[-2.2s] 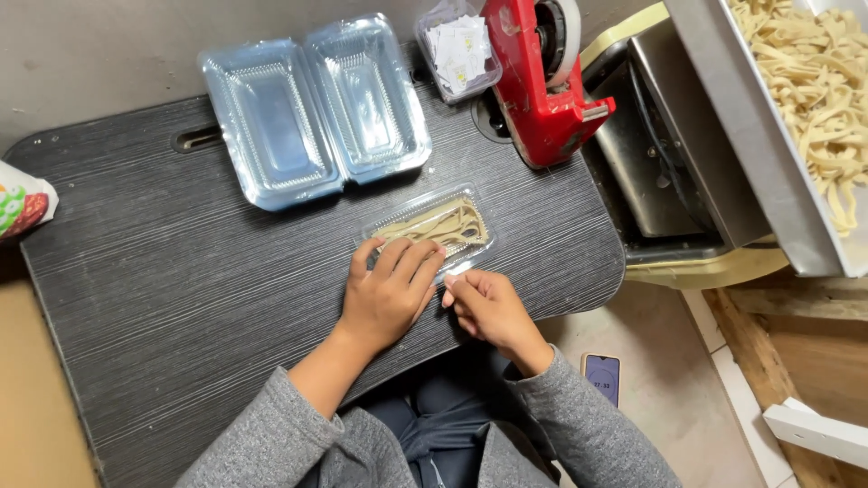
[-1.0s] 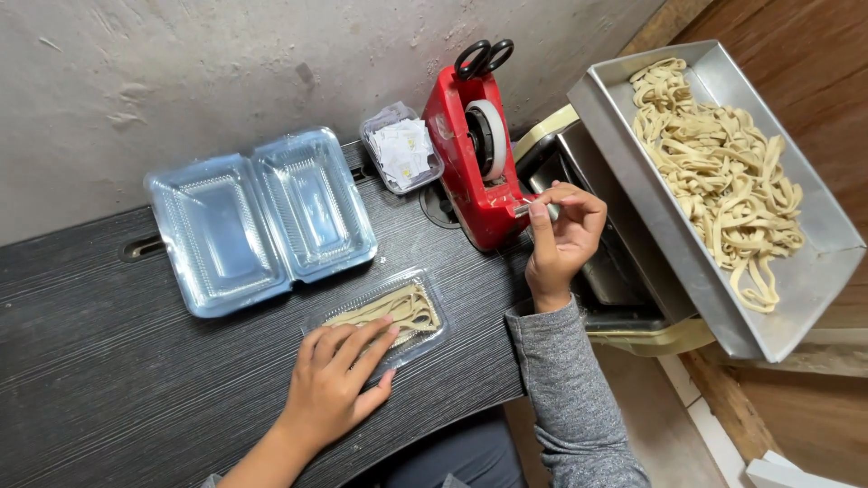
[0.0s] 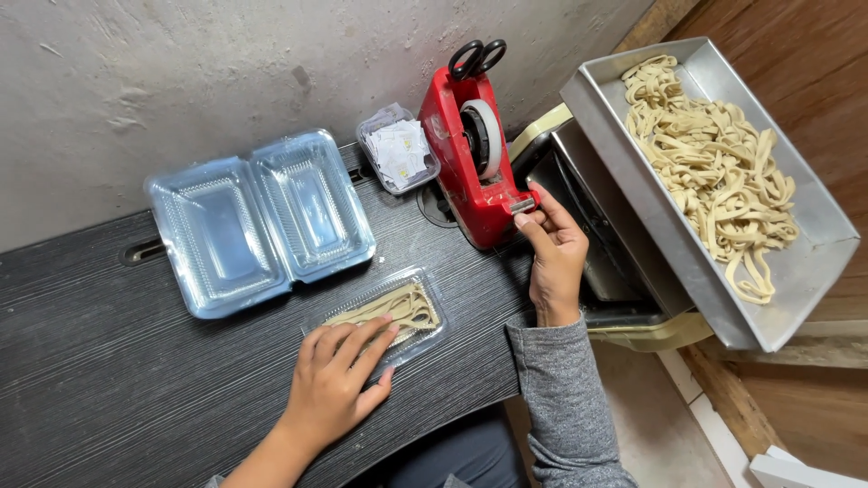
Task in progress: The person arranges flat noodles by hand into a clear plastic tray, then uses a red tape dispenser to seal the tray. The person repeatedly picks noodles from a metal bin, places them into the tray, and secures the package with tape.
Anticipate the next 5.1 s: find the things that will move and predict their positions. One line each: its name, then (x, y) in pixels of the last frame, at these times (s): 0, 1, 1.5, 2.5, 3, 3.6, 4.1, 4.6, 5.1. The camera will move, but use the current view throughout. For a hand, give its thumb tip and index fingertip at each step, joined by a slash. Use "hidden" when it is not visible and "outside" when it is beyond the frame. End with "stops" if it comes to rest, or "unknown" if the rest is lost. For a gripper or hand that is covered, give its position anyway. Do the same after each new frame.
clear plastic tray of noodles: (374, 321) (355, 322) stops
left hand: (392, 366)/(393, 329) (366, 362)/(378, 333) (431, 363)/(419, 305) (425, 358)/(427, 316) (420, 349)/(423, 323) stops
right hand: (518, 216)/(536, 183) (453, 324)/(465, 286) (437, 318)/(446, 300) (434, 316)/(443, 296) (437, 303)/(442, 293) (438, 306)/(439, 294) (436, 301)/(436, 288) (440, 310)/(440, 292) (437, 316)/(436, 293)

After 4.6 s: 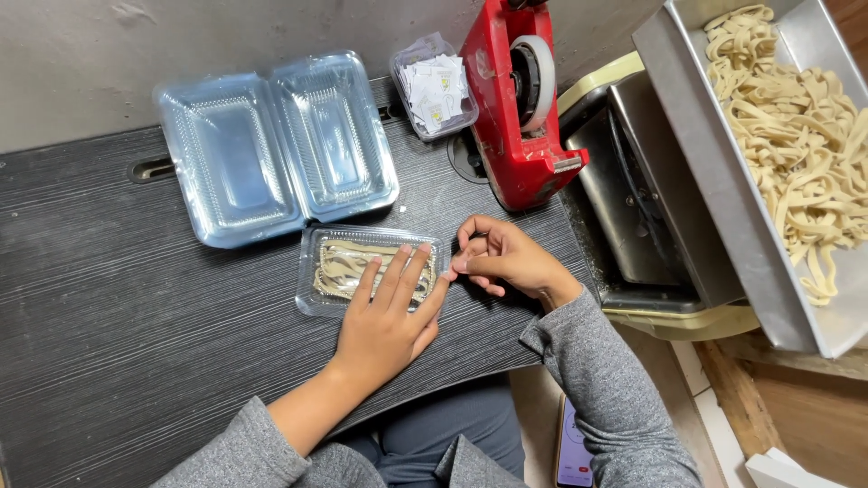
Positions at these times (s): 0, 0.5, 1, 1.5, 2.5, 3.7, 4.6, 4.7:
clear plastic tray of noodles: (370, 271) (368, 273) (371, 279) (369, 292) (383, 282) (383, 280) (416, 316) (418, 319)
left hand: (436, 307)/(445, 281) (435, 309)/(449, 278) (339, 313)/(347, 281) (345, 337)/(352, 295) (371, 343)/(364, 281) (371, 341)/(364, 280) (391, 387)/(391, 326) (400, 398)/(401, 337)
right hand: (461, 269)/(463, 250) (458, 276)/(459, 251) (625, 170)/(611, 182) (612, 129)/(593, 123) (568, 152)/(610, 141) (576, 176)/(612, 163) (566, 173)/(578, 136) (566, 172)/(579, 135)

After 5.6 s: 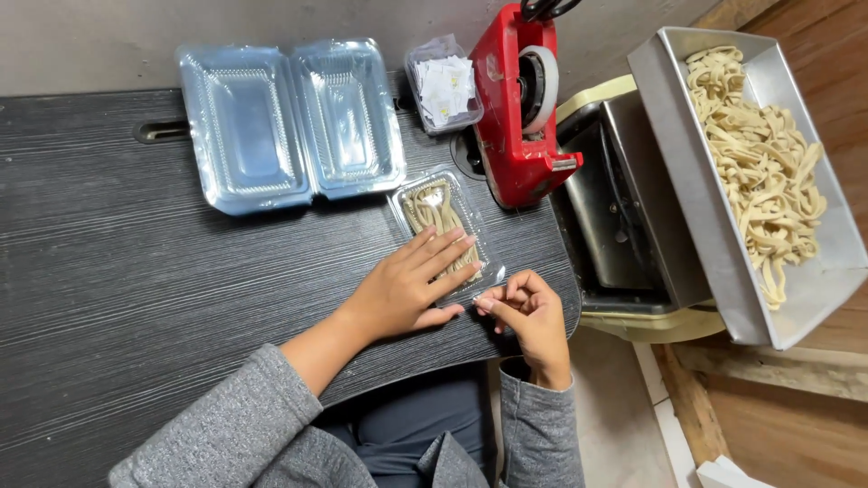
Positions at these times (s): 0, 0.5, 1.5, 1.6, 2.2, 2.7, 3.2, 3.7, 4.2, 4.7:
left hand: (471, 309)/(480, 264) (471, 309)/(482, 266) (477, 312)/(485, 269) (479, 304)/(483, 269) (480, 288)/(477, 275) stops
right hand: (485, 301)/(509, 295) (482, 297)/(518, 306) (478, 299)/(515, 307) (478, 300)/(515, 307) (477, 303)/(511, 311) (499, 324)/(526, 345) (484, 381)/(492, 356) (496, 358)/(499, 310) (516, 346)/(503, 310) (525, 334)/(503, 310)

